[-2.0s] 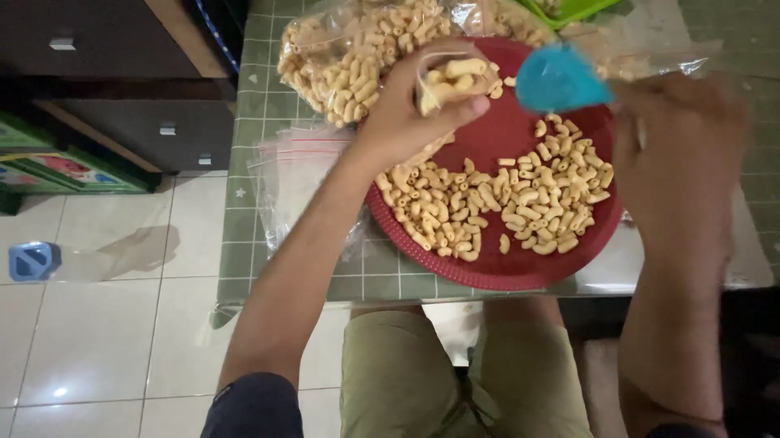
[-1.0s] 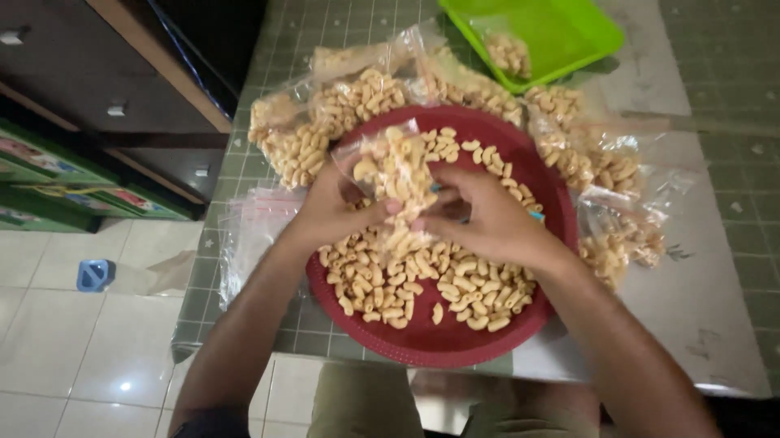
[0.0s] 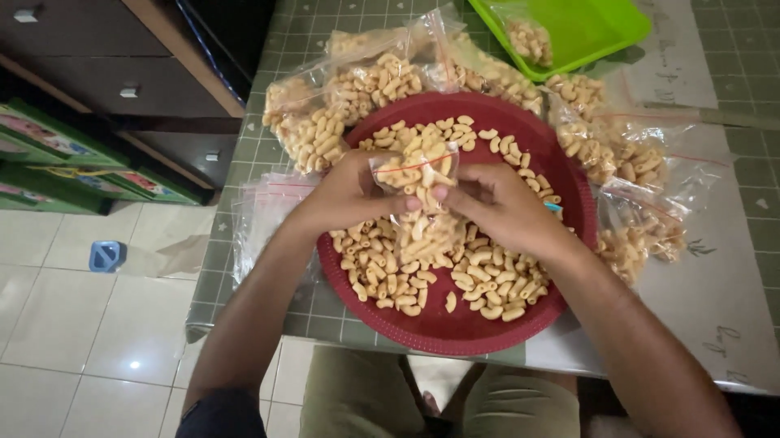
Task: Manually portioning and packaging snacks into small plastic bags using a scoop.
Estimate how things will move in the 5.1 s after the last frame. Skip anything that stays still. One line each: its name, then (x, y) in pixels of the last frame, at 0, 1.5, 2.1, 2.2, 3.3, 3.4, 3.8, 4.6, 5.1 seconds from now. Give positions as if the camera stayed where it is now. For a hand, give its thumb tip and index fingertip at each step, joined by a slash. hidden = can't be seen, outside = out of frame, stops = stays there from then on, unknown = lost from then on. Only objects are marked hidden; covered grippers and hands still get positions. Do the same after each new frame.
clear zip bag filled with snacks: (420, 201) (429, 206) (425, 208) (433, 209) (429, 200) (427, 202) (442, 198) stops
left hand: (424, 205)/(424, 180) (422, 197)/(419, 181) (423, 196)/(422, 179) (430, 206)/(429, 190) (405, 156)/(400, 174) (404, 156)/(400, 173) (405, 158)/(405, 171) (419, 187)/(415, 188) (429, 204)/(424, 196)
right hand: (438, 193)/(431, 191) (417, 193)/(438, 208) (419, 197)/(435, 211) (425, 185)/(439, 212) (457, 157)/(463, 192) (449, 158)/(455, 192) (456, 163)/(460, 192) (428, 207)/(434, 191) (420, 208)/(427, 184)

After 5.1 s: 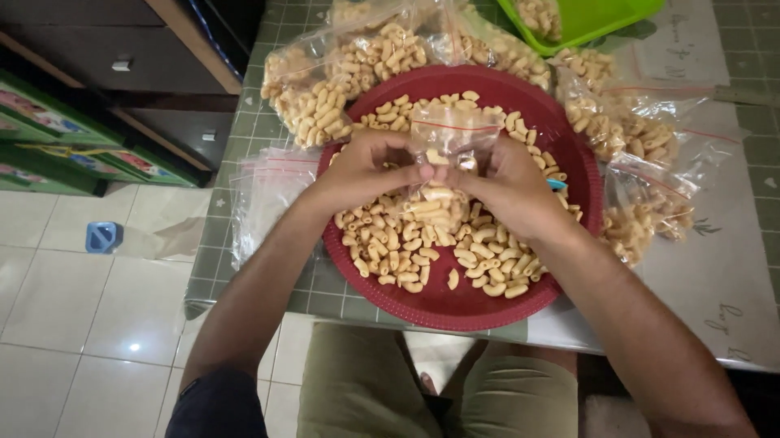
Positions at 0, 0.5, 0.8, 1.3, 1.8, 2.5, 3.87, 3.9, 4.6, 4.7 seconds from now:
clear zip bag filled with snacks: (444, 170) (447, 181) (445, 199) (457, 189) (444, 169) (457, 191) (407, 158) (406, 158) (262, 76) (228, 77)
left hand: (433, 175)/(427, 167) (430, 166)/(426, 168) (424, 170)/(421, 185) (424, 152)/(422, 172) (409, 137)/(408, 128) (432, 171)/(428, 162) (378, 113)/(374, 109) (378, 113)/(374, 109) (174, 76)/(177, 65) (141, 65)/(154, 63)
right hand: (425, 178)/(432, 155) (438, 152)/(433, 156) (420, 167)/(417, 175) (448, 154)/(433, 179) (449, 152)/(444, 135) (440, 173)/(440, 154) (465, 147)/(469, 149) (465, 145)/(468, 149) (487, 113)/(490, 116) (484, 115)/(488, 118)

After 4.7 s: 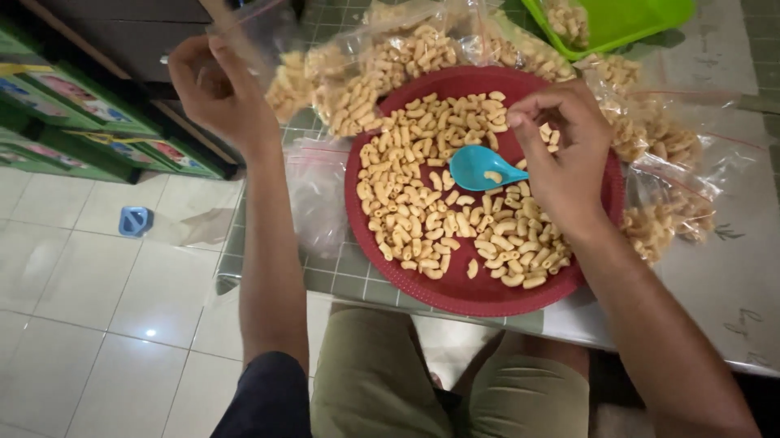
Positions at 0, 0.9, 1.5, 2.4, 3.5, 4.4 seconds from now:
clear zip bag filled with snacks: (275, 67) (308, 90) stops
left hand: (211, 48)/(220, 48) (307, 134)/(308, 139) (312, 178)/(320, 169) (311, 169)/(317, 163) (301, 189)/(298, 180) (302, 164)/(300, 153)
right hand: (513, 108)/(517, 111) (512, 106)/(514, 111) (502, 115)/(506, 121) (491, 131)/(496, 130) (489, 134)/(494, 130) (483, 141)/(488, 136)

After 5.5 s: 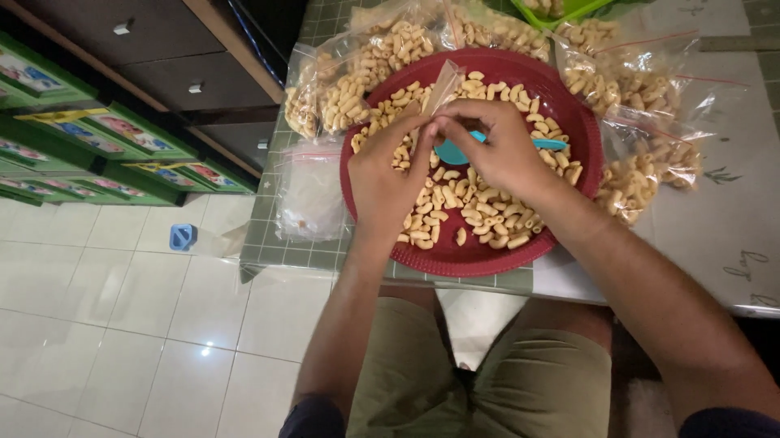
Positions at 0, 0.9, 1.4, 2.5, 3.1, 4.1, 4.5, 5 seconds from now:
blue plastic scoop: (478, 144) (478, 144) (478, 144) (476, 142) (462, 117) (457, 142) (504, 101) (414, 91)
clear zip bag with red seal line: (441, 95) (429, 108) (440, 105) (402, 72) (409, 76) (415, 82) (420, 86) (409, 101)
left hand: (438, 129)/(429, 114) (408, 130)/(404, 121) (465, 171)/(448, 48) (428, 97)/(395, 35) (433, 102)/(403, 42) (433, 108)/(414, 54) (438, 114)/(423, 62) (435, 124)/(424, 54)
right hand: (435, 120)/(426, 124) (458, 114)/(452, 106) (458, 119)/(439, 66) (507, 144)/(495, 128) (503, 115)/(472, 101) (480, 141)/(466, 133) (540, 103)/(528, 85) (425, 86)/(421, 79)

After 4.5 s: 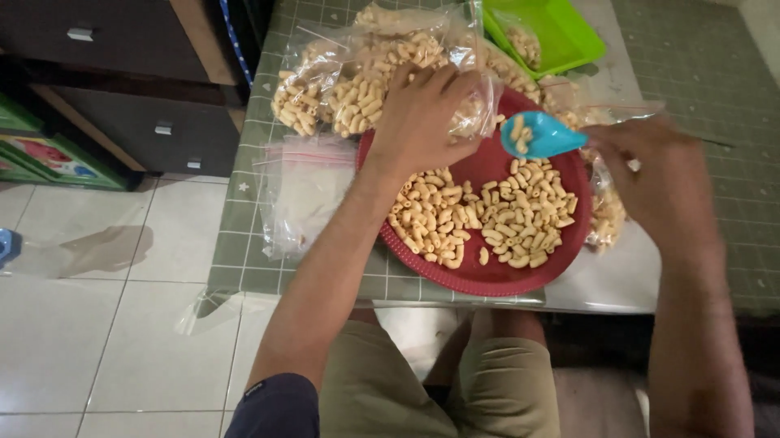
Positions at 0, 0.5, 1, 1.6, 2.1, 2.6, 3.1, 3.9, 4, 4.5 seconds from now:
blue plastic scoop: (548, 136) (513, 115) (563, 66) (475, 153) (568, 91) (560, 72) (508, 127) (550, 69) (527, 72) (547, 117)
clear zip bag with red seal line: (473, 107) (476, 121) (469, 99) (447, 99) (470, 97) (481, 110) (463, 89) (473, 101) (476, 104) (470, 97)
left hand: (481, 137)/(479, 84) (504, 149)/(494, 78) (489, 106)/(470, 52) (459, 71)/(457, 41) (497, 124)/(488, 62) (504, 135)/(498, 86) (490, 108)/(461, 49) (488, 132)/(473, 68) (493, 124)/(471, 84) (488, 115)/(473, 74)
right hand: (598, 145)/(587, 128) (538, 113)/(548, 107) (616, 69)/(613, 88) (501, 159)/(492, 144) (610, 108)/(612, 92) (591, 98)/(603, 88) (544, 135)/(538, 136) (584, 89)/(594, 71) (562, 95)/(567, 85) (599, 146)/(587, 139)

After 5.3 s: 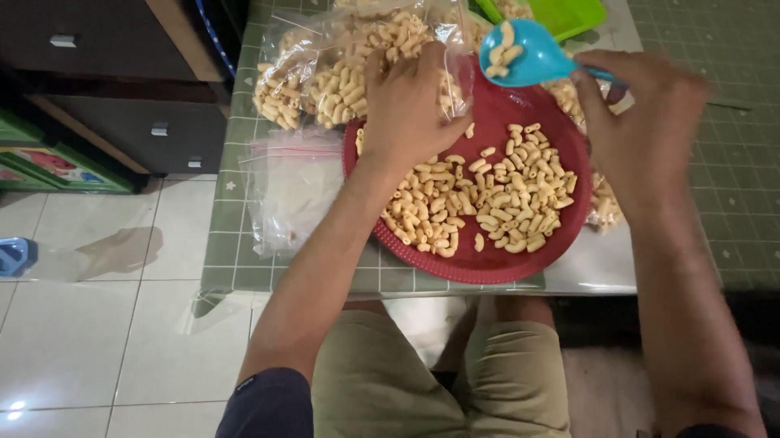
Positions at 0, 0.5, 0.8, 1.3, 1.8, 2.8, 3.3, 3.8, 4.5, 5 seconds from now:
blue plastic scoop: (536, 57) (524, 43) (490, 57) (488, 81) (530, 62) (477, 145) (551, 52) (541, 47) (483, 162) (548, 63)
left hand: (474, 112)/(445, 54) (485, 102)/(453, 60) (483, 98)/(450, 50) (472, 113)/(454, 47) (471, 88)/(443, 28) (474, 89)/(456, 38) (480, 119)/(462, 50) (476, 108)/(458, 48) (473, 95)/(456, 34) (481, 118)/(464, 53)
right hand: (573, 72)/(577, 54) (562, 64)/(574, 52) (533, 75)/(535, 71) (539, 97)/(529, 104) (574, 82)/(575, 74) (507, 145)/(500, 133) (592, 71)/(595, 56) (582, 65)/(590, 55) (511, 165)/(504, 147) (592, 78)/(594, 67)

